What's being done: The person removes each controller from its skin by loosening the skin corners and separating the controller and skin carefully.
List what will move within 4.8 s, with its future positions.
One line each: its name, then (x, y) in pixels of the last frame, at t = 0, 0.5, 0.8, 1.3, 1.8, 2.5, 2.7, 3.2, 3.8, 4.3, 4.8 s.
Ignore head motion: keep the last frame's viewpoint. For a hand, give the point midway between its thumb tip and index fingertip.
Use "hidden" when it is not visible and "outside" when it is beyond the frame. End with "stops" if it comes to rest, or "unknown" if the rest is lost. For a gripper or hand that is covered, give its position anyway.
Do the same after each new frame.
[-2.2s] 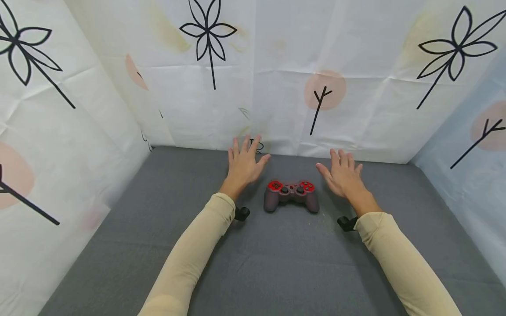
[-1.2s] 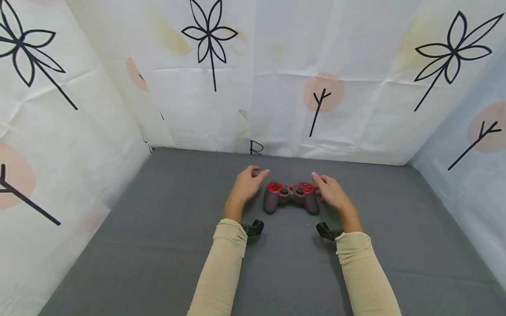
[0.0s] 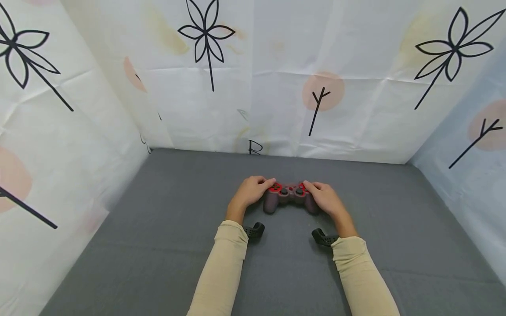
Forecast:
red game controller: (289, 191) (290, 189) (290, 181) (290, 179) (287, 181) (287, 182) (287, 182) (287, 182) (287, 182) (290, 179) (294, 180)
gray silicone controller skin: (289, 197) (290, 195) (289, 185) (289, 183) (286, 185) (288, 185) (289, 185) (288, 185) (289, 185) (292, 182) (297, 182)
left hand: (272, 184) (273, 175) (275, 164) (287, 170) (283, 174) (284, 177) (285, 178) (285, 180) (286, 180) (289, 178) (294, 181)
right hand: (305, 184) (306, 182) (306, 177) (304, 174) (297, 178) (297, 185) (297, 184) (295, 180) (297, 181) (302, 170) (306, 173)

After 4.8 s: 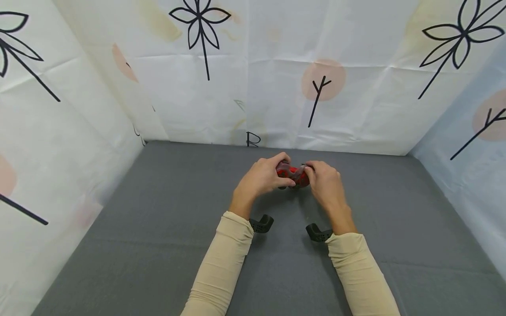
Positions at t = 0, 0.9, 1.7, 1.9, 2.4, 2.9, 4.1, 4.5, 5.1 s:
red game controller: (293, 174) (298, 177) (298, 178) (296, 175) (291, 171) (288, 171) (283, 171) stops
gray silicone controller skin: (296, 176) (298, 180) (298, 179) (297, 177) (292, 173) (291, 173) (286, 172) stops
left hand: (292, 174) (296, 178) (296, 177) (294, 174) (289, 169) (285, 169) (279, 169) stops
right hand: (305, 166) (313, 170) (317, 169) (318, 169) (315, 170) (311, 170) (302, 168) (302, 170) (305, 180)

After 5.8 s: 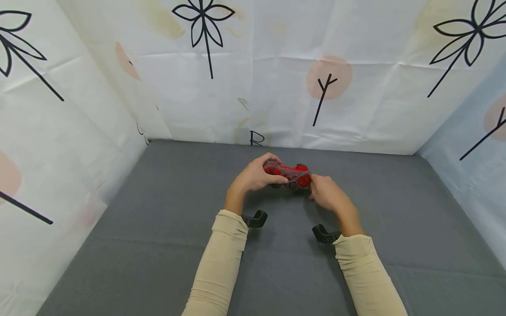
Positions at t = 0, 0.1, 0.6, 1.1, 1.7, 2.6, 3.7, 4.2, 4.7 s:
red game controller: (288, 176) (287, 174) (296, 176) (309, 173) (323, 185) (328, 189) (317, 184) (321, 179) (325, 172)
gray silicone controller skin: (290, 177) (289, 176) (298, 177) (311, 175) (326, 187) (331, 191) (321, 186) (324, 180) (329, 174)
left hand: (283, 171) (282, 170) (292, 170) (304, 168) (315, 184) (313, 182) (294, 173) (293, 170) (296, 170)
right hand: (308, 186) (306, 186) (318, 173) (322, 163) (334, 166) (334, 170) (330, 171) (337, 164) (347, 156)

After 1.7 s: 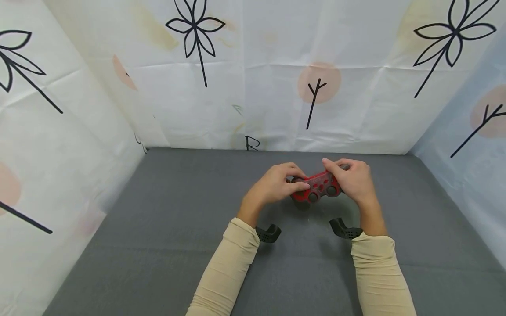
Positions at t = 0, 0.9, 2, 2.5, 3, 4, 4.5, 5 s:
red game controller: (316, 186) (321, 189) (310, 185) (313, 180) (318, 173) (316, 169) (308, 168) (304, 170)
gray silicone controller skin: (319, 188) (324, 191) (314, 187) (317, 181) (321, 175) (319, 172) (310, 173) (306, 174)
left hand: (308, 185) (306, 183) (287, 175) (287, 172) (289, 172) (291, 170) (300, 166) (302, 169)
right hand: (326, 167) (326, 171) (322, 172) (328, 165) (338, 157) (340, 156) (330, 158) (323, 162)

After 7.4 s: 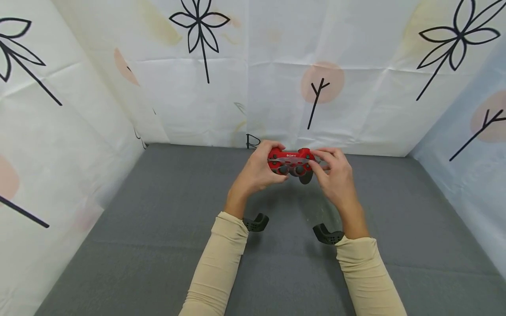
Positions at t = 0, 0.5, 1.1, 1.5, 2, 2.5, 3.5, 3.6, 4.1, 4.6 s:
red game controller: (291, 162) (291, 164) (292, 164) (292, 163) (289, 160) (286, 152) (289, 156) (294, 159) (302, 163) (308, 164)
gray silicone controller skin: (293, 165) (292, 167) (293, 169) (293, 168) (291, 169) (288, 160) (291, 164) (295, 167) (301, 171) (307, 172)
left hand: (285, 162) (285, 165) (287, 165) (287, 164) (285, 160) (281, 153) (286, 157) (290, 159) (298, 163) (293, 158)
right hand: (310, 158) (304, 167) (306, 169) (305, 170) (302, 174) (299, 165) (321, 151) (323, 149) (315, 157) (322, 156)

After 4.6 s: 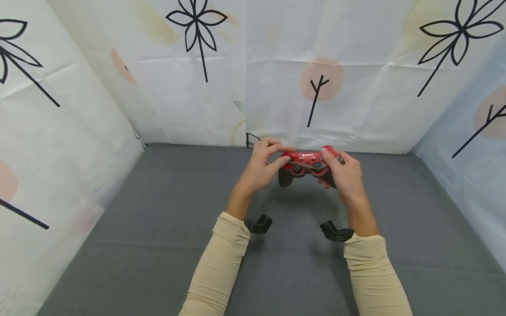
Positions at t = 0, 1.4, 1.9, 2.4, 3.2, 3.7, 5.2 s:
red game controller: (308, 162) (308, 169) (302, 165) (302, 167) (311, 162) (315, 158) (319, 152)
gray silicone controller skin: (306, 170) (308, 177) (302, 173) (303, 174) (311, 170) (316, 168) (318, 162)
left hand: (292, 156) (297, 174) (295, 166) (294, 163) (300, 166) (304, 165) (301, 156)
right hand: (321, 154) (318, 162) (315, 163) (314, 164) (329, 152) (342, 149) (345, 146)

